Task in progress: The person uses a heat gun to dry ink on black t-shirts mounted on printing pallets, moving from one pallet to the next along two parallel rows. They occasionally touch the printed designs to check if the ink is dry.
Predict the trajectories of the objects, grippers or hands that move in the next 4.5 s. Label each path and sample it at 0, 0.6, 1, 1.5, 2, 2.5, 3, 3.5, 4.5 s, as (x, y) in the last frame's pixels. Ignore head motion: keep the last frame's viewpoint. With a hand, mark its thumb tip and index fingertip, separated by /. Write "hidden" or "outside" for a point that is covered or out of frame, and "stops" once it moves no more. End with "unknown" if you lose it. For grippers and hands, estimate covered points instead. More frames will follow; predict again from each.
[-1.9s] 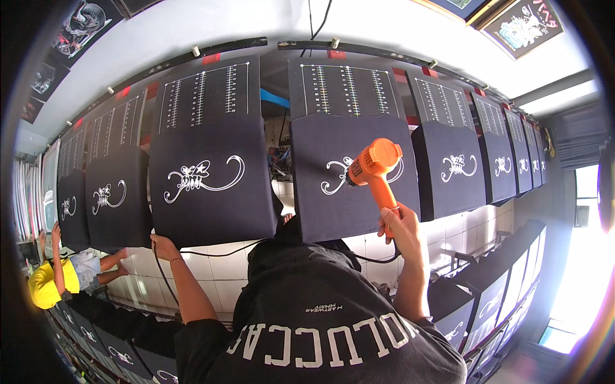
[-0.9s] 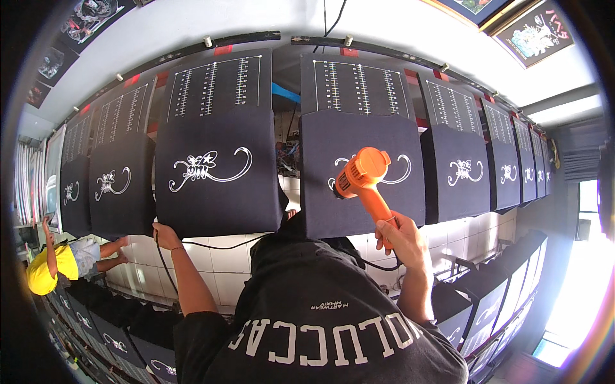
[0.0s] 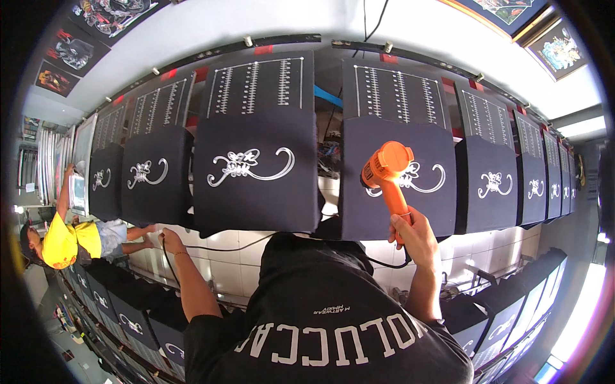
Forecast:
orange heat gun: (388, 173) (279, 137) (272, 138) (286, 135) (291, 147) (282, 164) (257, 167) (235, 154) (222, 154)
left hand: (162, 226)/(165, 231) (140, 212)/(145, 223) (137, 213)/(146, 220) (137, 213)/(148, 220) (137, 213)/(147, 221) (137, 213)/(149, 222) (138, 213)/(149, 220) (138, 214)/(148, 221) (129, 212)/(132, 218)
right hand: (393, 216)/(391, 217) (279, 171)/(284, 181) (273, 176)/(279, 183) (284, 170)/(290, 179) (289, 184)/(293, 193) (281, 206)/(286, 211) (258, 208)/(264, 212) (234, 193)/(243, 197) (220, 192)/(230, 194)

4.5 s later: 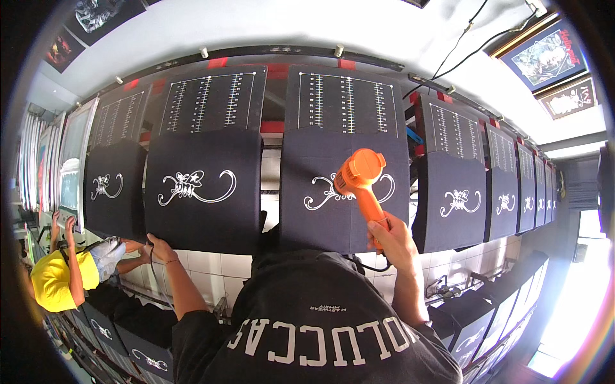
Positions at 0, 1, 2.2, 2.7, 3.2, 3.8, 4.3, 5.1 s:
orange heat gun: (361, 180) (376, 166) (362, 173) (334, 170) (346, 172) (347, 188) (356, 191) (327, 197)
left hand: (147, 233)/(148, 239) (147, 235)/(149, 240) (141, 230)/(146, 241) (139, 217)/(144, 223) stops
right hand: (370, 223)/(368, 223) (381, 205)/(380, 210) (368, 213)/(364, 218) (341, 210)/(340, 216) (348, 212)/(347, 216) (355, 228)/(354, 231) (360, 233)/(358, 236) (337, 241)/(337, 242)

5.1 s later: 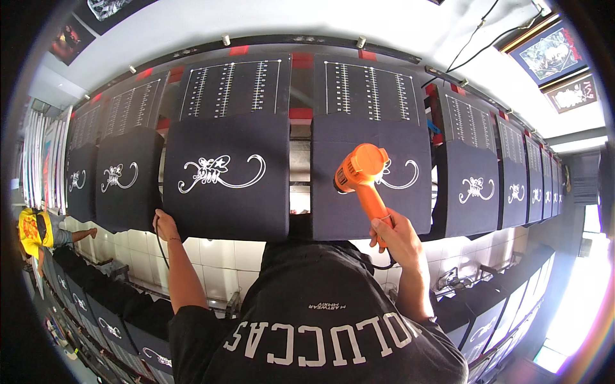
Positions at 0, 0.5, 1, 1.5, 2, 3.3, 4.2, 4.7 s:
orange heat gun: (363, 178) (321, 166) (243, 143) (250, 143) (258, 160) (201, 167) (185, 149) (194, 147)
left hand: (156, 209)/(159, 215) (147, 240)/(157, 239) (115, 226)/(125, 226) (111, 219)/(122, 218) stops
right hand: (374, 220)/(373, 222) (334, 210)/(332, 213) (246, 183)/(252, 191) (249, 180)/(253, 188) (254, 201)/(261, 207) (205, 207)/(214, 209) (184, 188)/(195, 191) (194, 187)/(204, 190)

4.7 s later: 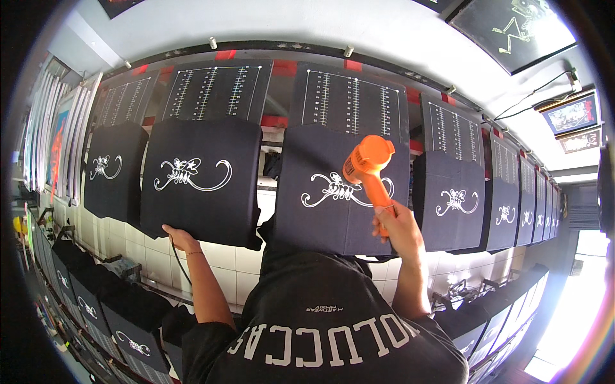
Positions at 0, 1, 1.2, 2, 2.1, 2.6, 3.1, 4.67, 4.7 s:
orange heat gun: (370, 167) (370, 170) (354, 173) (349, 174) (347, 178) (346, 189) (324, 191) (205, 146) (208, 146)
left hand: (163, 226)/(174, 224) (162, 226)/(173, 225) (163, 225)/(174, 223) (164, 226)/(174, 225) (164, 226)/(174, 225) (163, 226)/(174, 225) (165, 224)/(175, 224) (101, 206)/(113, 206) (101, 207)/(113, 208)
right hand: (377, 208)/(374, 210) (381, 209)/(376, 213) (367, 215)/(364, 216) (362, 217)/(360, 218) (364, 220)/(361, 220) (363, 234)/(360, 233) (344, 236)/(342, 234) (199, 185)/(206, 194) (201, 185)/(207, 194)

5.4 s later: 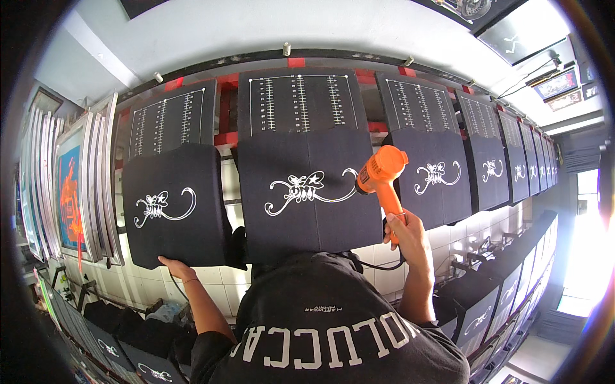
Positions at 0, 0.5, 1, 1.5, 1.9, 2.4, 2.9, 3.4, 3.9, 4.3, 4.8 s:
orange heat gun: (383, 178) (363, 190) (341, 185) (342, 171) (341, 163) (329, 163) (314, 170) (292, 172) (284, 171) (304, 183) (321, 187)
right hand: (390, 215)/(387, 220) (377, 230)/(374, 233) (357, 227)/(355, 228) (356, 211)/(356, 213) (356, 200)/(355, 205) (344, 201)/(344, 207) (327, 210)/(327, 214) (311, 211)/(312, 215) (302, 213)/(306, 215) (320, 224)/(320, 223) (336, 228)/(337, 230)

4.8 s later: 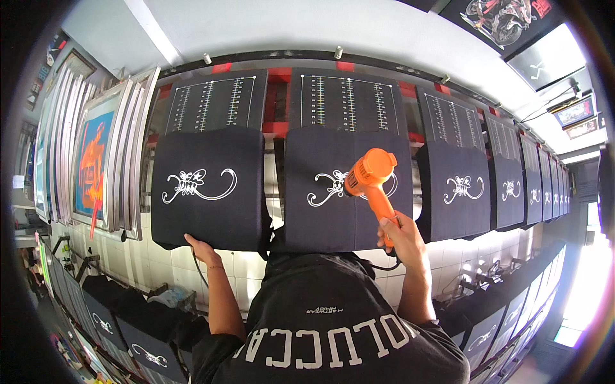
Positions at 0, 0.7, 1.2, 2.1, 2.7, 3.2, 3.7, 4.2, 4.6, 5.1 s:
orange heat gun: (371, 180) (351, 188) (328, 192) (342, 186) (310, 163) (198, 165) (172, 146) (210, 159) (208, 160) (217, 160)
left hand: (185, 234)/(196, 231) (184, 235)/(195, 231) (185, 235)/(197, 233) (193, 233)/(205, 234) (191, 231)/(203, 233) (149, 273)/(160, 267) (133, 246)/(141, 247) (162, 257)/(168, 261) (158, 255)/(163, 259) (166, 258)/(168, 264)
right hand: (382, 220)/(380, 223) (366, 229)/(363, 230) (348, 235)/(347, 232) (375, 219)/(372, 225) (298, 198)/(295, 200) (214, 199)/(215, 195) (177, 177)/(185, 169) (209, 190)/(216, 191) (207, 192)/(215, 191) (215, 192)/(223, 191)

